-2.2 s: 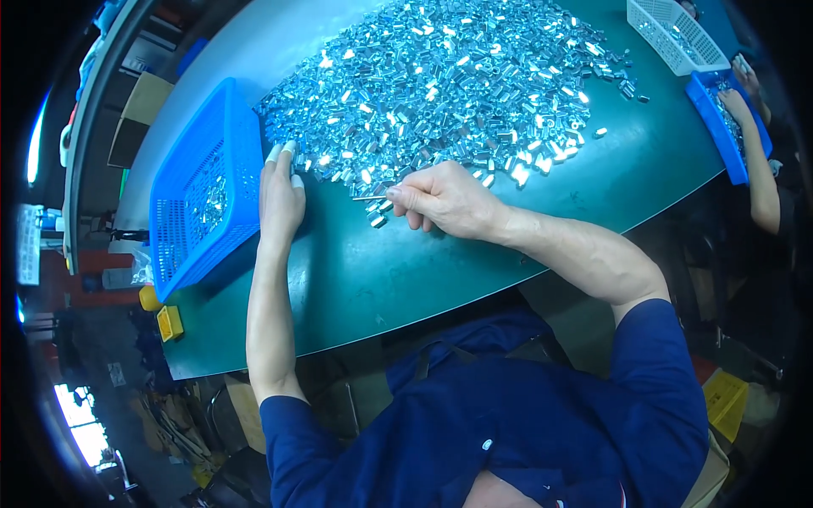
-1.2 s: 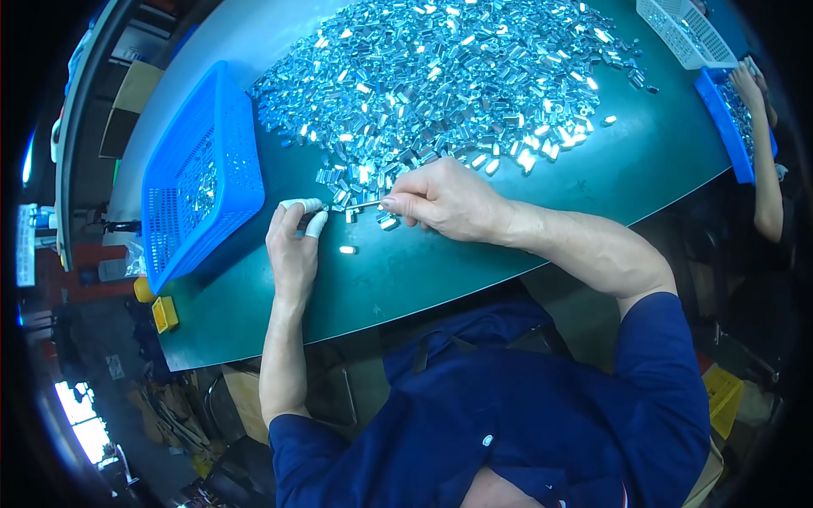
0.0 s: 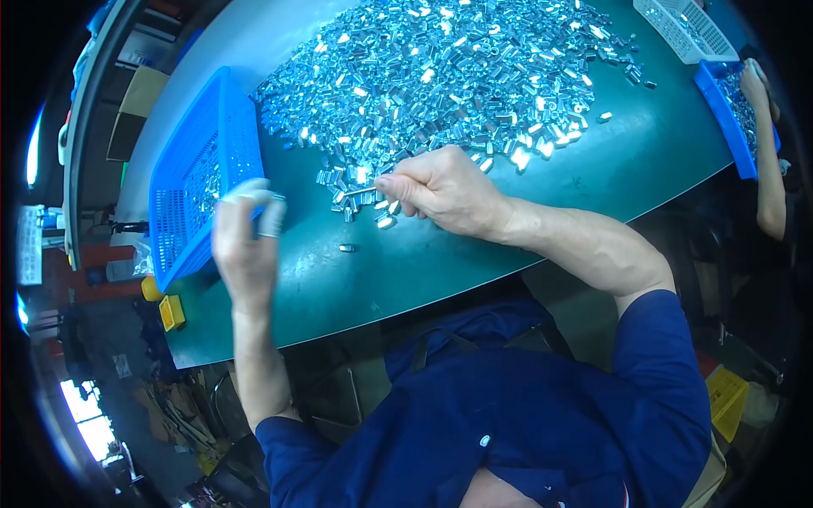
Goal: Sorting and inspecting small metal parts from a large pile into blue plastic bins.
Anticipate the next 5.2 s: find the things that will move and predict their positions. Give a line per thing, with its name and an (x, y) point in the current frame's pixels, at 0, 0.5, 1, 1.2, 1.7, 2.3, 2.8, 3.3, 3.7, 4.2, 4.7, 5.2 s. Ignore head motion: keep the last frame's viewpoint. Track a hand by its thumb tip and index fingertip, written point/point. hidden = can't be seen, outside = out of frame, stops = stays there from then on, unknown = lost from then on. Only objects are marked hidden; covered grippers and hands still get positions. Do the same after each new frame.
thin metal rod: (361, 190) (360, 208) (368, 231) (366, 224) (377, 225) (362, 202) (367, 219) (378, 219) (353, 212) (362, 208) (367, 215) (374, 209)
small metal sleeve: (347, 248) (342, 250) (354, 240) (354, 233) (363, 231) hidden hidden hidden hidden hidden hidden hidden
small metal sleeve: hidden hidden hidden hidden hidden (345, 217) (348, 231) (370, 224) (329, 218) hidden hidden hidden
small metal sleeve: hidden hidden hidden hidden hidden hidden hidden hidden hidden (333, 211) (353, 223) (364, 214)
left hand: (277, 205)/(267, 199) (335, 260)/(333, 239) (355, 247)/(349, 234) (358, 241)/(351, 229) (361, 238)/(354, 227) (315, 227)/(324, 209) (347, 241)/(341, 227) (371, 235)/(361, 222) (331, 222)/(319, 214) (331, 222)/(316, 213) (349, 235)/(343, 223) (366, 226)/(359, 213)
right hand: (378, 186)/(401, 207) (377, 200)/(396, 212) (381, 219)/(390, 217) (379, 212)/(402, 220) (372, 213)/(400, 229) (375, 183)/(396, 208) (378, 207)/(389, 209) (377, 215)/(400, 218) (372, 208)/(397, 219) (378, 193)/(388, 201) (380, 198)/(385, 200) (374, 200)/(398, 225)

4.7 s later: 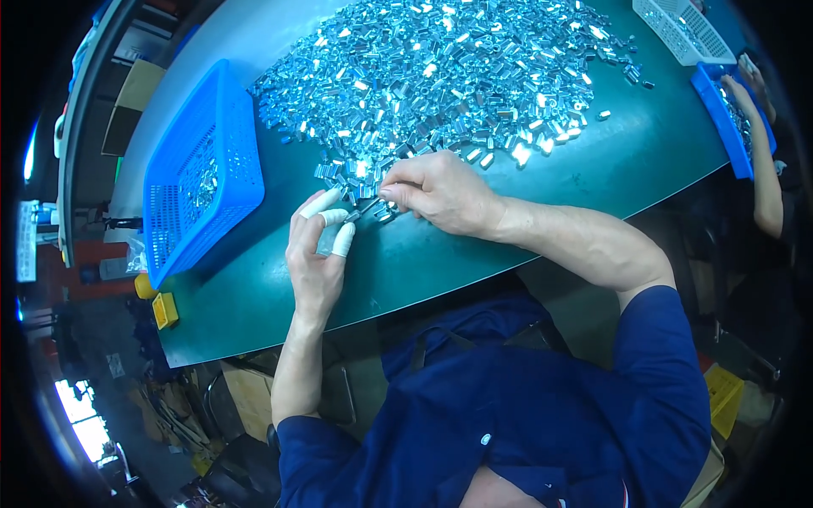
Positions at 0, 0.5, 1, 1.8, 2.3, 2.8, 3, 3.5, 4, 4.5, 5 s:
thin metal rod: (368, 207) (376, 201) (362, 184) (367, 202) (388, 207) (365, 175) (372, 172) (368, 189) (367, 196) (372, 186) (379, 190)
small metal sleeve: hidden hidden hidden (328, 200) (380, 209) hidden hidden hidden hidden hidden hidden
small metal sleeve: hidden hidden hidden hidden hidden hidden hidden (304, 183) (346, 190) (359, 193) (371, 192)
left hand: (349, 228)/(343, 216) (367, 219)/(359, 206) (209, 199)/(200, 192) (328, 209)/(321, 195) (378, 218)/(370, 204) (194, 184)/(187, 177) (276, 174)/(273, 157) (306, 190)/(300, 177) (334, 192)/(340, 177) (352, 199)/(349, 185) (365, 202)/(358, 189)
right hand: (382, 191)/(387, 193) (376, 192)/(398, 219) (380, 166)/(393, 194) (382, 187)/(389, 200) (380, 200)/(400, 211) (387, 156)/(398, 183) (390, 156)/(404, 183) (385, 174)/(399, 195) (384, 185)/(395, 197) (386, 170)/(399, 193) (379, 186)/(402, 209)

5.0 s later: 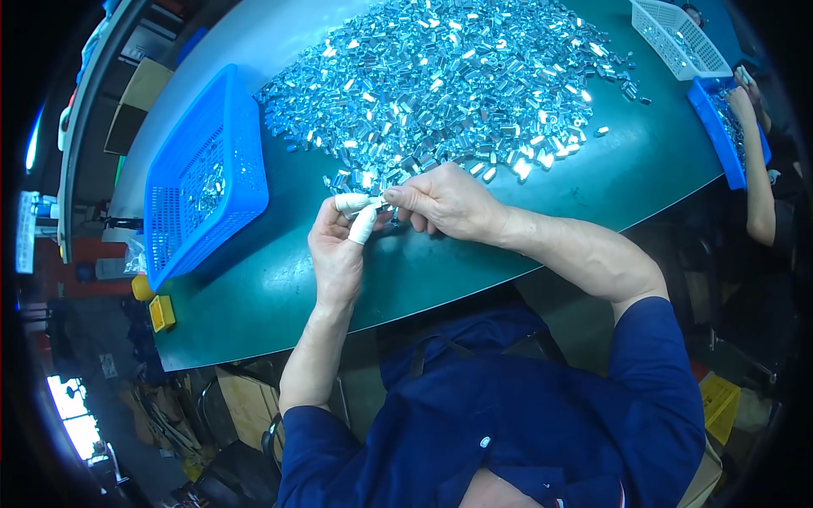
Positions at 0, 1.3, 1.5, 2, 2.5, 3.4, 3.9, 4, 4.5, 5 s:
thin metal rod: (385, 201) (366, 196) (368, 196) (369, 197) (383, 205) (368, 197) (370, 208) (370, 210) (381, 209) (375, 176)
small metal sleeve: hidden (322, 194) (322, 196) (348, 205) (373, 208) hidden hidden hidden hidden hidden
small metal sleeve: hidden hidden hidden hidden hidden (326, 204) (351, 219) (356, 219) (374, 212) hidden
left hand: (371, 212)/(365, 199) (319, 204)/(312, 193) (320, 206)/(316, 195) (351, 219)/(347, 201) (368, 221)/(366, 205) (322, 213)/(322, 195) (352, 227)/(347, 213) (355, 226)/(351, 213) (367, 224)/(364, 210) (318, 219)/(313, 200)
right hand: (386, 197)/(407, 220) (392, 197)/(395, 194) (391, 192)/(394, 191) (392, 191)/(398, 190) (385, 202)/(409, 215) (391, 189)/(404, 202) (389, 198)/(398, 200) (389, 200)/(397, 201) (385, 210)/(409, 213) (397, 168)/(412, 189)

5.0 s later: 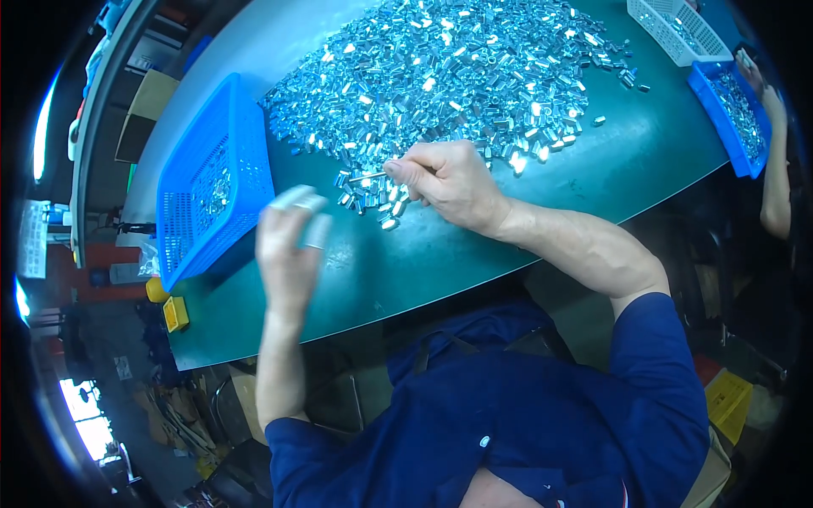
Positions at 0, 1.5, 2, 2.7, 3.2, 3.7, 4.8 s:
thin metal rod: (368, 177) (377, 209) (381, 207) (372, 173) (374, 176) (366, 201) (383, 206)
small metal sleeve: hidden hidden hidden (380, 221) (384, 219) (345, 206) (372, 210)
left hand: (317, 220)/(311, 201) (360, 226)/(355, 212) (367, 218)/(365, 206) (197, 201)/(189, 193) (383, 230)/(378, 216) (340, 212)/(341, 201) (373, 218)/(365, 203)
right hand: (388, 167)/(405, 187) (383, 194)/(406, 212) (383, 199)/(397, 204) (394, 156)/(409, 184) (392, 159)/(408, 187) (386, 190)/(400, 199) (388, 203)/(398, 205)

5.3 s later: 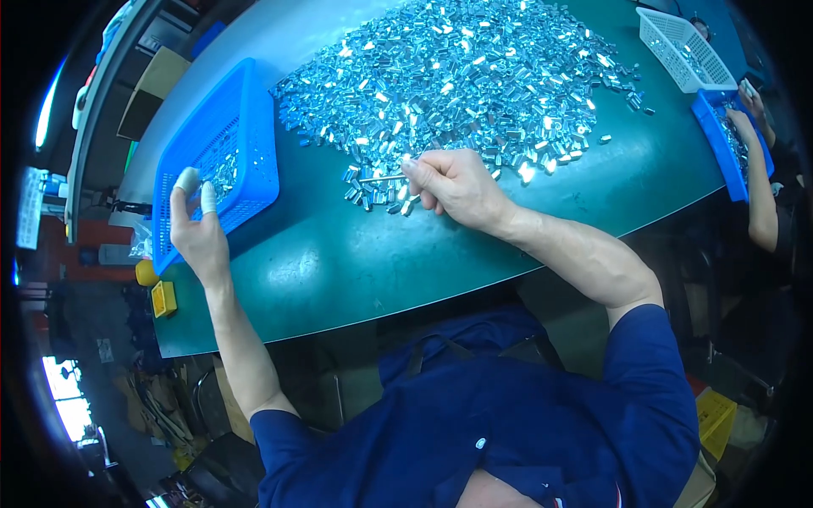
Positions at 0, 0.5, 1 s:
thin metal rod: (382, 178) (379, 189) (383, 205)
left hand: (209, 184)/(200, 174) (365, 214)/(357, 208) (367, 220)/(361, 211)
right hand: (405, 162)/(414, 195) (400, 179)/(414, 200) (400, 192)/(407, 194)

